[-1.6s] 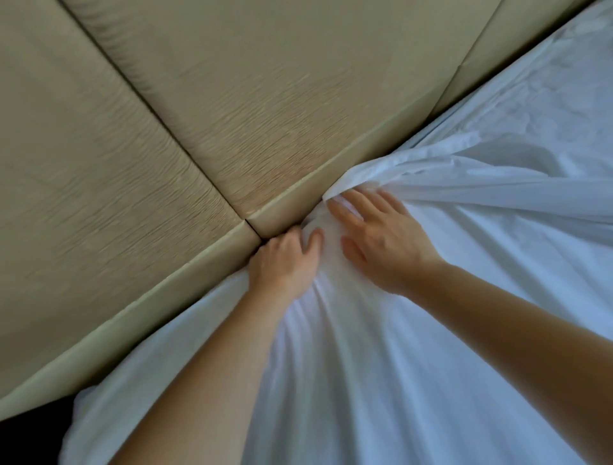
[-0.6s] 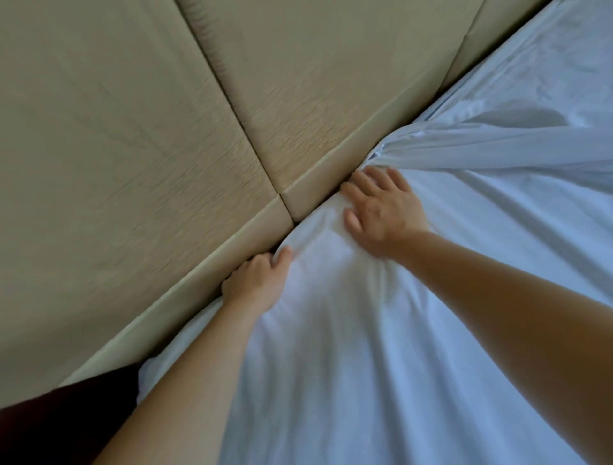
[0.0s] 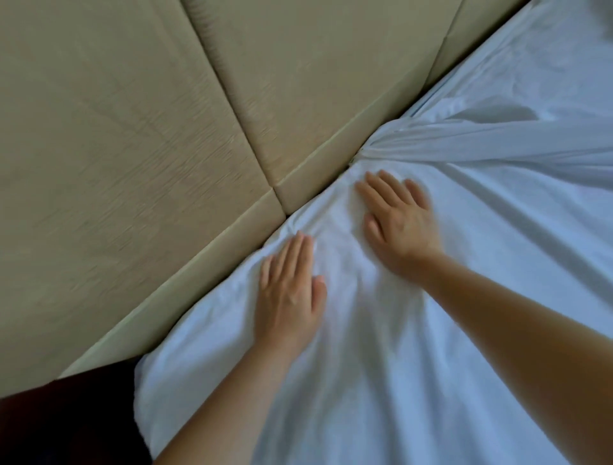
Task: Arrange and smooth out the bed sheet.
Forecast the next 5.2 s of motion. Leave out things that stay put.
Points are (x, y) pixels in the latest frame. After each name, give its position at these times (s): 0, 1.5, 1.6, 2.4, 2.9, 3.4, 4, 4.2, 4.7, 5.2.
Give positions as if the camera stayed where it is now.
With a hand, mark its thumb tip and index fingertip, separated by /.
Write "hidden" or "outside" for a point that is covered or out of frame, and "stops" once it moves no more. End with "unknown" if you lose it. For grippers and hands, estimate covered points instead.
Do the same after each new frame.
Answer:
white bed sheet: (393, 316) (599, 249) (602, 233) outside outside outside (585, 139) (587, 126) (602, 131) outside
left hand: (315, 273)/(305, 241) (502, 157)/(485, 121) (500, 158)/(483, 123) (542, 130)/(527, 72) (512, 60)/(518, 67) (545, 92)/(536, 44) (519, 98)/(505, 64) (516, 97)/(499, 69) (515, 98)/(498, 73) (552, 66)/(524, 49)
right hand: (369, 218)/(363, 188) (583, 143)/(602, 103) (572, 153)/(578, 125) (602, 110)/outside outside (588, 88)/(569, 56) (571, 71)/(561, 55) (568, 73)/(563, 52) (567, 63)/(568, 36) (572, 29)/(570, 25)

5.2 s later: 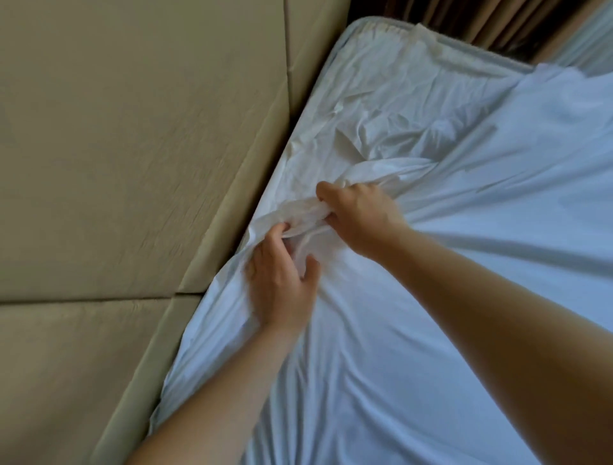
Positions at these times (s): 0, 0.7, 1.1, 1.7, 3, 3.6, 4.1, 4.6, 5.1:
white bed sheet: (402, 302) (385, 264) (390, 260) (383, 247) (356, 293) (334, 312) (320, 325) (331, 326) (339, 319)
left hand: (315, 252)/(289, 224) (283, 228)/(270, 200) (288, 227)/(275, 206) (286, 182)/(267, 158) (272, 253)/(241, 229) (257, 308)/(220, 302) (222, 293)/(228, 299) (205, 371)/(191, 370) (199, 362)/(194, 366)
right hand: (322, 201)/(321, 189) (305, 187)/(287, 126) (318, 192)/(304, 198) (299, 154)/(290, 140) (284, 237)/(266, 217) (253, 242)/(245, 215) (235, 237)/(248, 226) (258, 327)/(244, 292) (255, 324)/(244, 291)

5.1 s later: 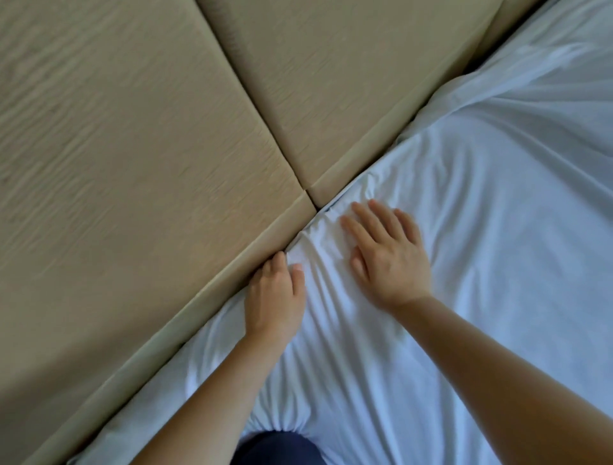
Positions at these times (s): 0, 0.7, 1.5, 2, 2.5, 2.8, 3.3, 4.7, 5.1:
white bed sheet: (436, 283) (434, 278) (439, 249) (522, 289) (578, 254) (609, 259) outside outside outside
left hand: (296, 260)/(286, 264) (303, 238)/(305, 247) (320, 226)/(321, 242) (408, 210)/(399, 188) (507, 146)/(501, 76) (543, 130)/(555, 29) (568, 214)/(552, 180) (573, 139)/(557, 68) (552, 130)/(513, 128)
right hand: (354, 250)/(352, 221) (351, 246)/(349, 219) (341, 219)/(343, 217) (477, 184)/(477, 154) (607, 131)/outside outside outside outside outside

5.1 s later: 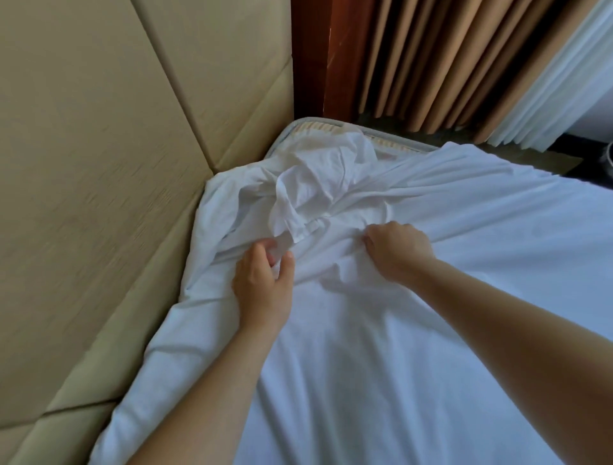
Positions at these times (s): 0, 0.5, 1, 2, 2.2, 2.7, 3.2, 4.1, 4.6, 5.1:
white bed sheet: (383, 312) (380, 303) (357, 293) (359, 230) (350, 226) (339, 237) (326, 240) (337, 232) (350, 227) (346, 259)
left hand: (289, 247)/(275, 246) (284, 224)/(269, 219) (256, 197)/(261, 186) (284, 228)/(281, 203) (284, 230)/(280, 201) (285, 230)/(278, 203) (285, 235)/(281, 199) (284, 229)/(275, 192) (283, 223)/(270, 194) (236, 265)/(239, 246)
right hand: (370, 229)/(371, 230) (372, 219)/(376, 231) (347, 234)/(349, 202) (311, 112)/(308, 113) (303, 129)/(325, 98) (268, 182)/(262, 169) (271, 144)/(269, 149) (290, 128)/(296, 130) (292, 214)/(291, 194) (297, 228)/(294, 202)

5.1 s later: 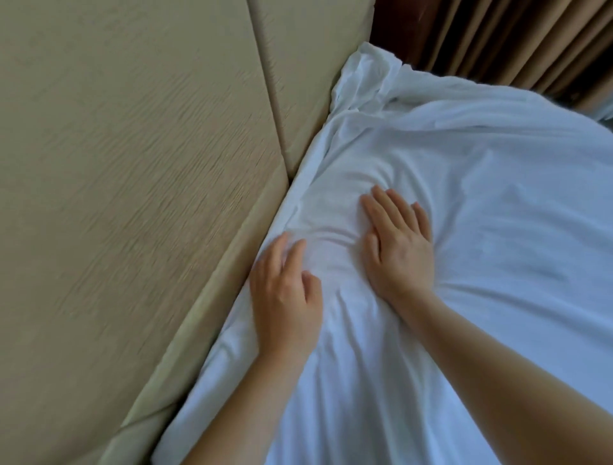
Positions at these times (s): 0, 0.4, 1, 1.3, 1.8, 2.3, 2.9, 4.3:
white bed sheet: (436, 273) (434, 274) (447, 271) (479, 259) (420, 228) (432, 231) (481, 191) (482, 173)
left hand: (304, 271)/(303, 244) (322, 235)/(290, 214) (324, 252)/(305, 231) (368, 242)/(356, 207) (370, 123)/(347, 101) (380, 120)/(363, 106) (357, 81)/(360, 62) (397, 156)/(401, 132)
right hand: (373, 229)/(368, 196) (374, 231)/(371, 197) (370, 230)/(367, 203) (402, 206)/(409, 179) (424, 166)/(435, 141) (426, 155)/(440, 134) (422, 142)/(434, 117) (424, 126)/(427, 111)

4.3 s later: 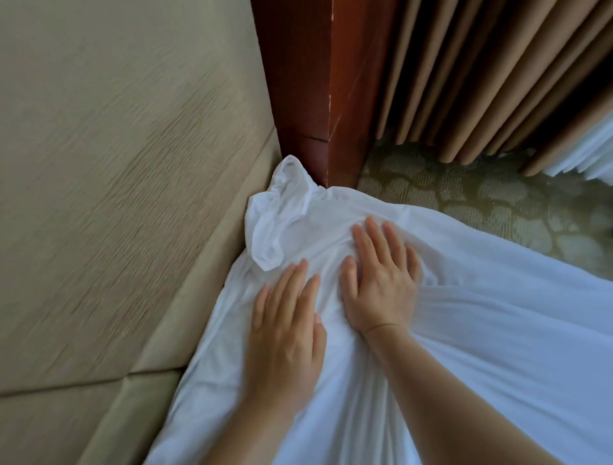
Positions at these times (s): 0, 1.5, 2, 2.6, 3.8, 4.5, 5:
white bed sheet: (421, 331) (388, 399) (388, 400) (382, 399) (350, 361) (354, 370) (345, 370)
left hand: (312, 313)/(317, 276) (311, 318)/(310, 273) (273, 259)/(253, 250) (261, 249)/(267, 255) (297, 326)/(290, 276) stops
right hand: (350, 256)/(357, 229) (379, 303)/(386, 259) (388, 303)/(398, 262) (391, 297)/(401, 259) (289, 171)/(290, 174) (300, 207)/(286, 187) (284, 203)/(295, 203)

